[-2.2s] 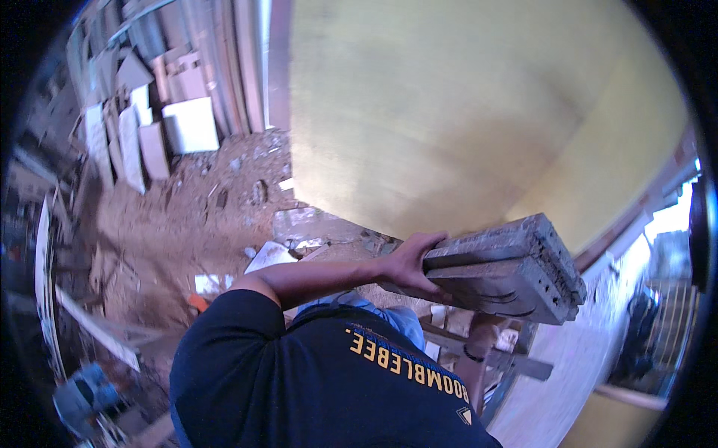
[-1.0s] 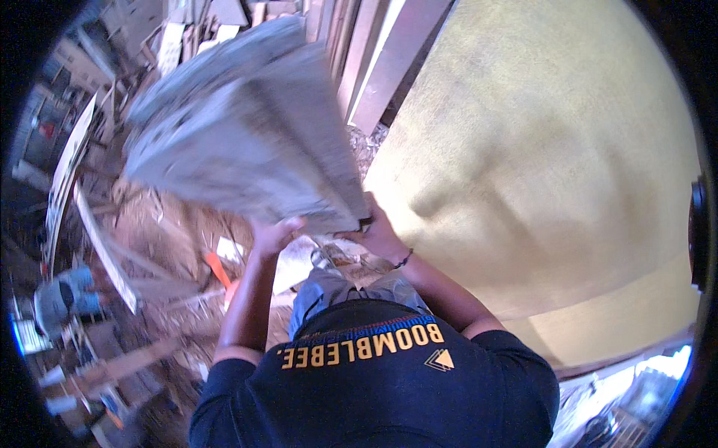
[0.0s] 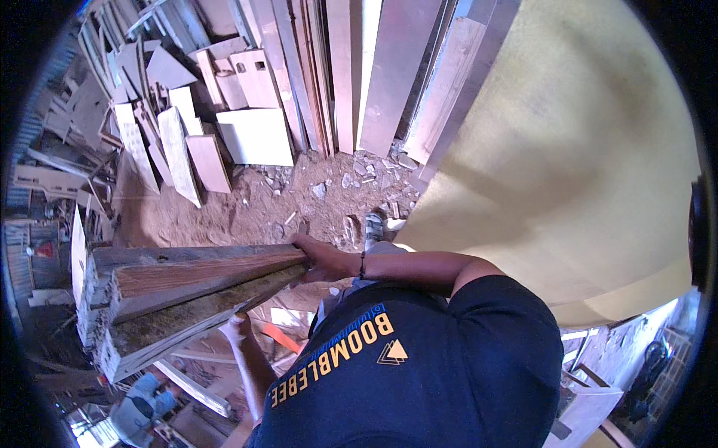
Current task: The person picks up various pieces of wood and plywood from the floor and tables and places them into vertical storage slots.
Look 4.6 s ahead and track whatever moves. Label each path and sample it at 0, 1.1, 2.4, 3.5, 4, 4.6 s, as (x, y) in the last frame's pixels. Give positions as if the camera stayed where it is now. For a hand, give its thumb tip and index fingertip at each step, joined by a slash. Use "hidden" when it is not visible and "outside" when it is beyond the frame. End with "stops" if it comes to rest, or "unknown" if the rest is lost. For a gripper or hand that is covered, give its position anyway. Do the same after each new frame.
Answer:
bundle of wide weathered planks: (185, 297) (284, 93) (425, 111) (438, 114) stops
left hand: (237, 304)/(213, 292) (288, 116)/(293, 100) (409, 97)/(413, 96) (428, 110)/(427, 100) (364, 146)/(365, 137) (266, 188)/(271, 189)
right hand: (297, 284)/(288, 250) (313, 129)/(331, 113) (408, 136)/(427, 133) (418, 138)/(433, 141) (394, 163)/(406, 168) (363, 275)/(372, 275)

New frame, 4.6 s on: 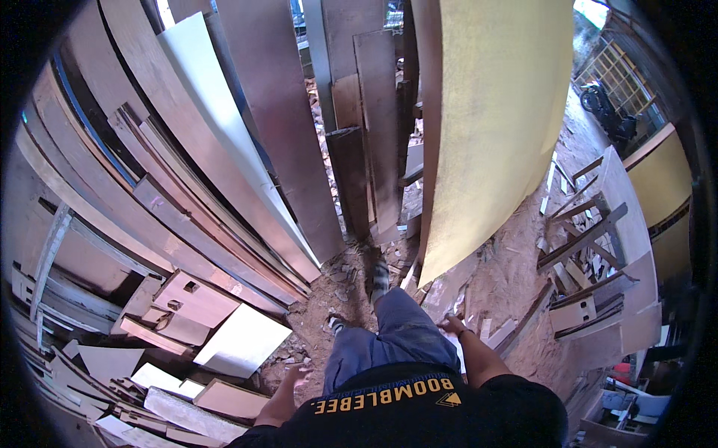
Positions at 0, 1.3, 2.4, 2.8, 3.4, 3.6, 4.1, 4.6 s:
left hand: (309, 372)/(311, 368) (451, 361)/(448, 352) (541, 295)/(535, 294) (520, 289)/(513, 287) (572, 257)/(566, 253) (581, 243)/(575, 237) (581, 233)/(579, 225) (586, 234)/(584, 231)
right hand: (437, 326)/(439, 319) (474, 398)/(471, 399) (521, 393)/(514, 395) (534, 367)/(529, 369) (586, 280)/(583, 280) (598, 258)/(595, 261) (587, 235)/(589, 236) (583, 237)/(585, 235)

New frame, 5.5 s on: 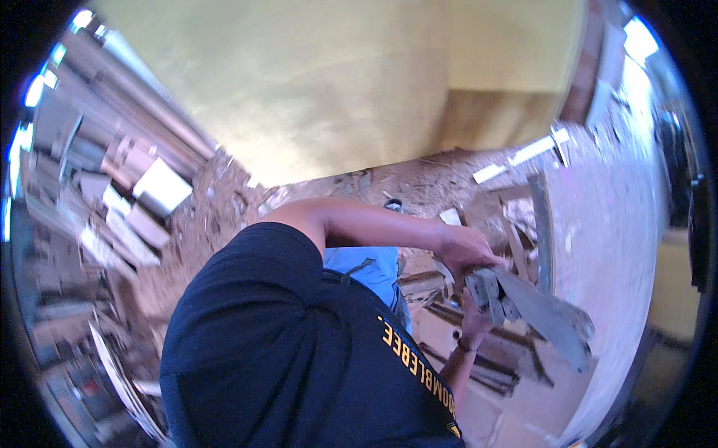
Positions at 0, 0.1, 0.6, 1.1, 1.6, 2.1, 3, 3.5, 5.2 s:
bundle of grey slats with one long plank: (510, 302) (523, 296) (381, 192) (202, 144) (163, 148) (146, 141) (180, 110) (179, 105) (176, 105)
left hand: (459, 290)/(492, 270) (448, 294)/(483, 270) (265, 250)/(255, 209) (153, 212)/(146, 189) (147, 188)/(141, 180) (143, 155)/(142, 151) (164, 120)/(165, 112) (170, 115)/(169, 109) (172, 140)/(166, 138)
right hand: (463, 294)/(502, 288) (462, 295)/(500, 287) (323, 244)/(343, 202) (172, 202)/(173, 168) (136, 188)/(137, 172) (123, 151)/(128, 130) (161, 121)/(168, 109) (162, 111)/(168, 99) (225, 199)/(234, 196)

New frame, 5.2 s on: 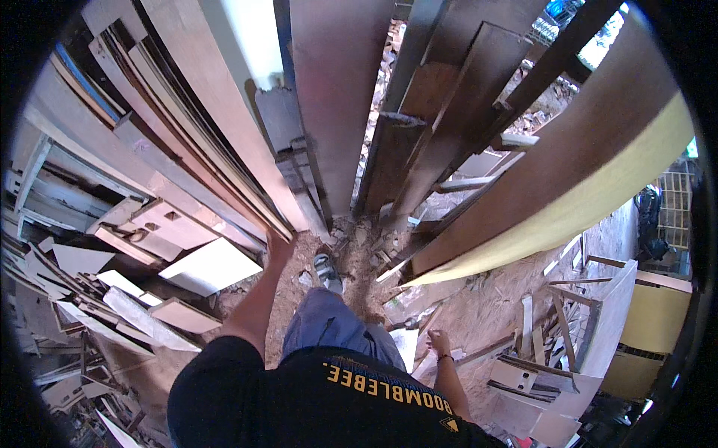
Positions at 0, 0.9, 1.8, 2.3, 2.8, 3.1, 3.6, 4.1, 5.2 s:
bundle of grey slats with one long plank: (294, 162) (301, 178) (303, 155) (300, 152) (305, 153) (305, 153) (315, 153) (315, 153) (357, 195)
left hand: (298, 235)/(272, 223) (304, 179)/(306, 169) (310, 143)/(318, 134) (300, 177)/(296, 151) (322, 205)/(333, 187) (344, 189)/(359, 171) (341, 144)/(355, 126) (335, 141)/(351, 124) (370, 313)/(364, 304)
right hand: (423, 336)/(429, 329) (424, 379)/(425, 379) (420, 352)/(421, 354) (418, 336)/(419, 337) (423, 325)/(426, 325) (423, 330)/(424, 330) (422, 351)/(422, 354) (421, 362)/(421, 364) (428, 389)/(427, 387)

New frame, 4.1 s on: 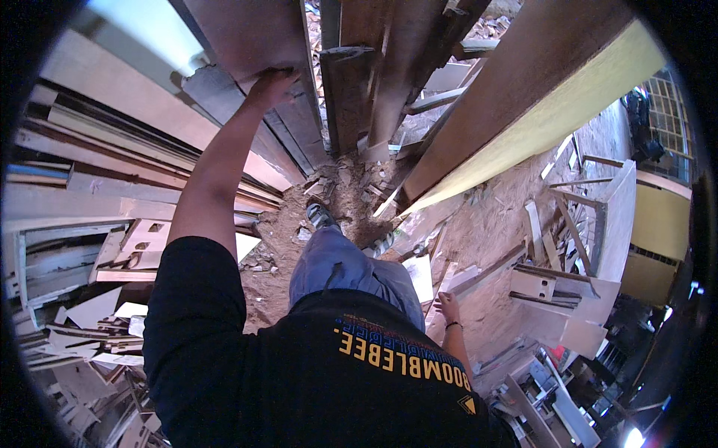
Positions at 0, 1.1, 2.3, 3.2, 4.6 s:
bundle of grey slats with one long plank: (269, 112) (324, 141) hidden hidden hidden
left hand: (289, 92)/(300, 70) (377, 254)/(368, 246) (533, 271)/(531, 264) (537, 290)/(536, 286) (550, 302)/(549, 296)
right hand: (439, 292)/(441, 294) (455, 316)/(453, 314) (445, 347)/(441, 344) (507, 356)/(505, 355) (567, 303)/(566, 307)

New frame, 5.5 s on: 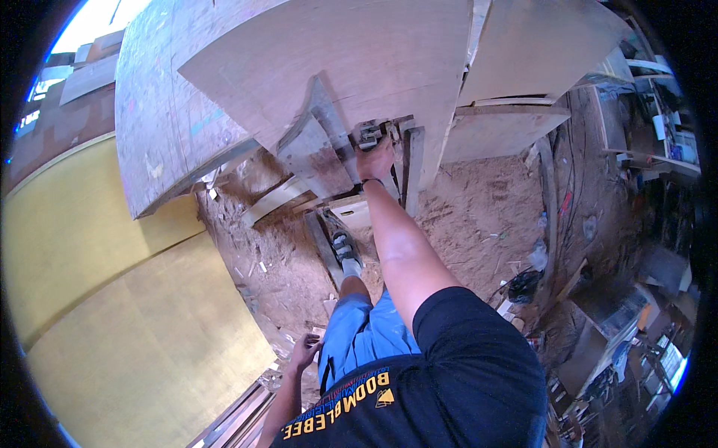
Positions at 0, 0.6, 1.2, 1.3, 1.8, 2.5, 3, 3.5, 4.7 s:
bundle of dark narrow wood strips: (370, 140) (404, 172) (505, 240) (474, 209) (250, 289) (255, 422) (283, 444) (301, 376) (358, 423)
bundle of brown narrow wood strips: (408, 146) (408, 146) (408, 146) (408, 146) (408, 146) (394, 135) (401, 134) (424, 220) (268, 363)
left hand: (322, 342)/(317, 338) (329, 321)/(326, 317) (415, 275)/(402, 237) (437, 268)/(426, 226) (325, 279)/(303, 259) (254, 414)/(255, 419) (295, 434)/(295, 442) (325, 386)/(310, 386) (354, 427)/(352, 434)
right hand: (360, 148)/(386, 136) (392, 186)/(409, 171) (503, 281)/(535, 246) (480, 315)/(520, 272) (313, 366)/(323, 293) (385, 145)/(425, 138) (384, 148)/(418, 135) (399, 257)/(411, 227) (271, 401)/(249, 393)

